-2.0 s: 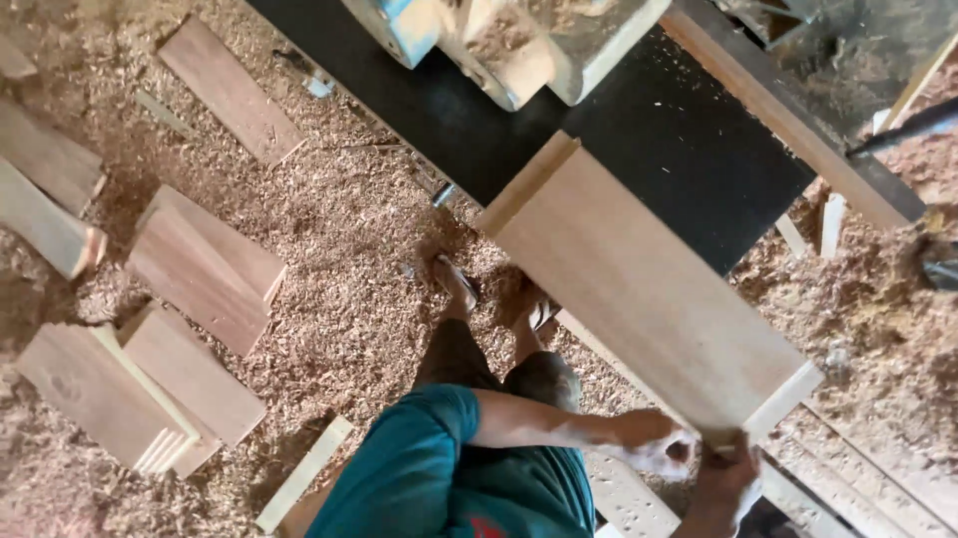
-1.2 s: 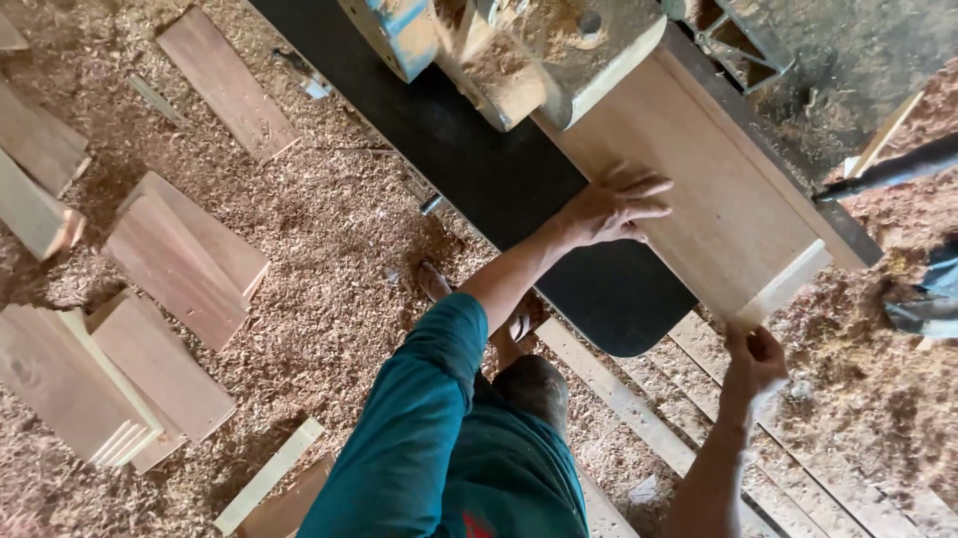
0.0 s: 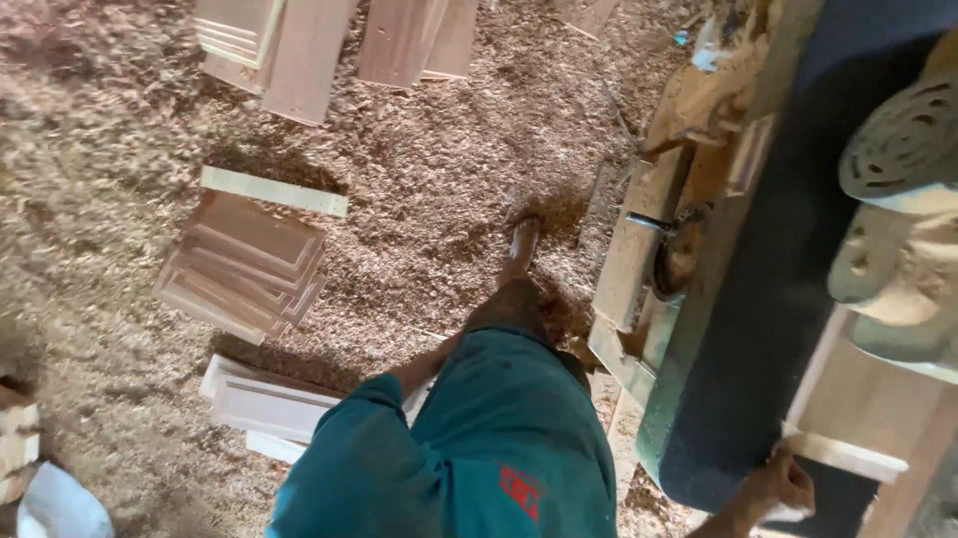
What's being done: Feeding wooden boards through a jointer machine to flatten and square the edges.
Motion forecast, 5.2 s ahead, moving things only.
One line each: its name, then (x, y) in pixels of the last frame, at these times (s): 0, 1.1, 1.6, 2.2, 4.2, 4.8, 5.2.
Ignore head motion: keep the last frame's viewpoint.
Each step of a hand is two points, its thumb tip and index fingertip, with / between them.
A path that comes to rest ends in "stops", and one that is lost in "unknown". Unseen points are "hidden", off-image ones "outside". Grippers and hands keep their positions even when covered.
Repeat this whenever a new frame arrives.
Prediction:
light wooden panel with beveled edges: (879, 381) hidden outside outside outside (682, 301) (734, 496)
left hand: (439, 340)/(432, 340) (562, 167)/(551, 146) (826, 64)/(850, 28) (919, 34)/outside outside (613, 294)/(635, 296) (645, 439)/(678, 462)
right hand: (790, 435)/(780, 452) (798, 328)/(785, 349) (729, 366)/(739, 381) (729, 371)/(735, 382) unknown

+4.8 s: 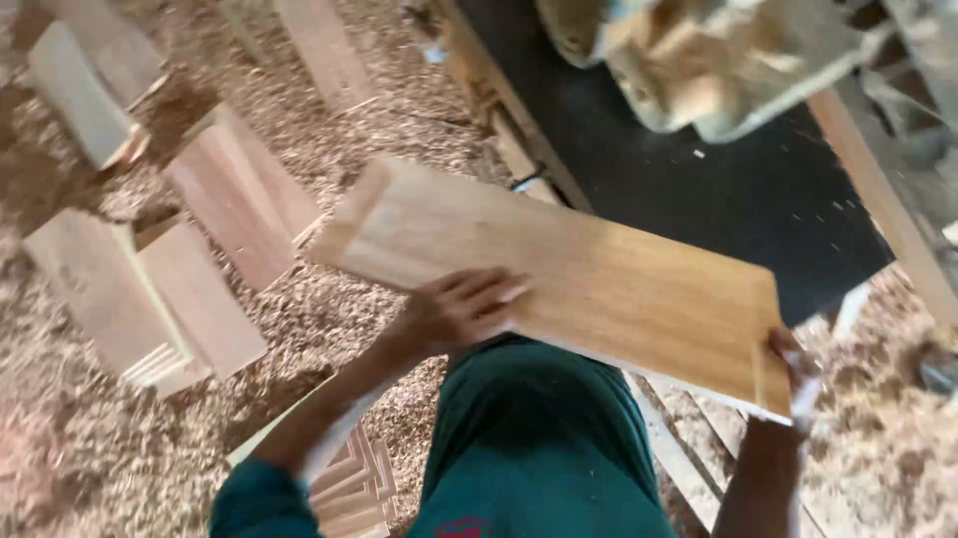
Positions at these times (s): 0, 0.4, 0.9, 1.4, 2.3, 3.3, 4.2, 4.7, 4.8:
light wooden panel with beveled edges: (554, 281) (770, 346) (835, 220) (781, 193) (763, 143) hidden outside stops
left hand: (514, 315)/(528, 301) (686, 351)/(725, 345) (749, 267)/(793, 232) (691, 272)/(701, 238) (485, 345)/(488, 354) (460, 305)/(463, 305) (399, 78)/(407, 72) outside outside
right hand: (789, 335)/(755, 317) (814, 495)/(790, 483) (850, 375)/(849, 370) (786, 331)/(800, 340) (758, 237)/(771, 252) (710, 152)/(714, 144) (624, 186)/(621, 203) (503, 53)/(510, 77) (504, 56)/(510, 78)

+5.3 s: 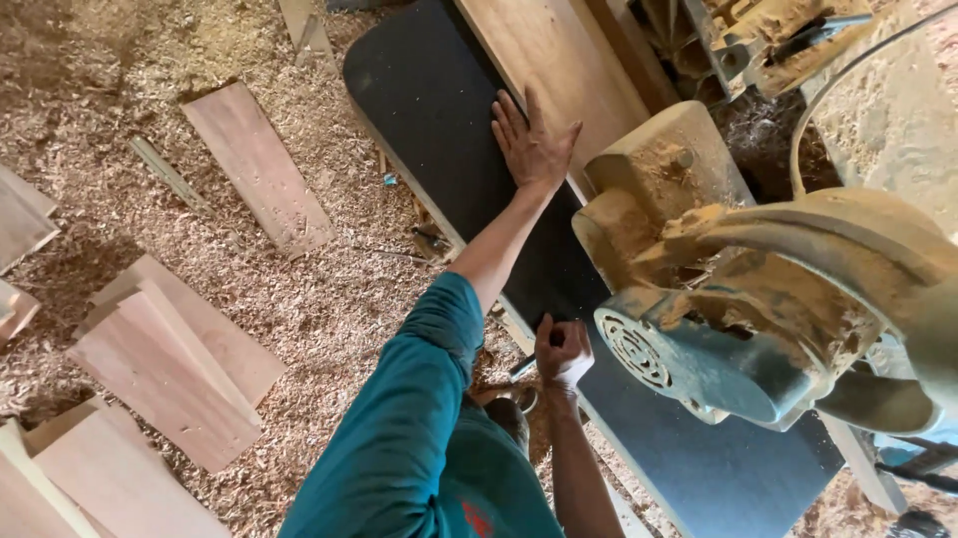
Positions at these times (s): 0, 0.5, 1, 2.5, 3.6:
light wooden panel with beveled edges: (557, 67) (545, 68) (464, 97) outside (775, 422)
left hand: (582, 124)/(523, 85) (557, 78)/(493, 32) (418, 143)/(381, 142) outside (737, 461)/(751, 434)
right hand: (550, 318)/(551, 339) (549, 314)/(548, 334) (548, 317)/(549, 338) outside (776, 491)/(787, 481)

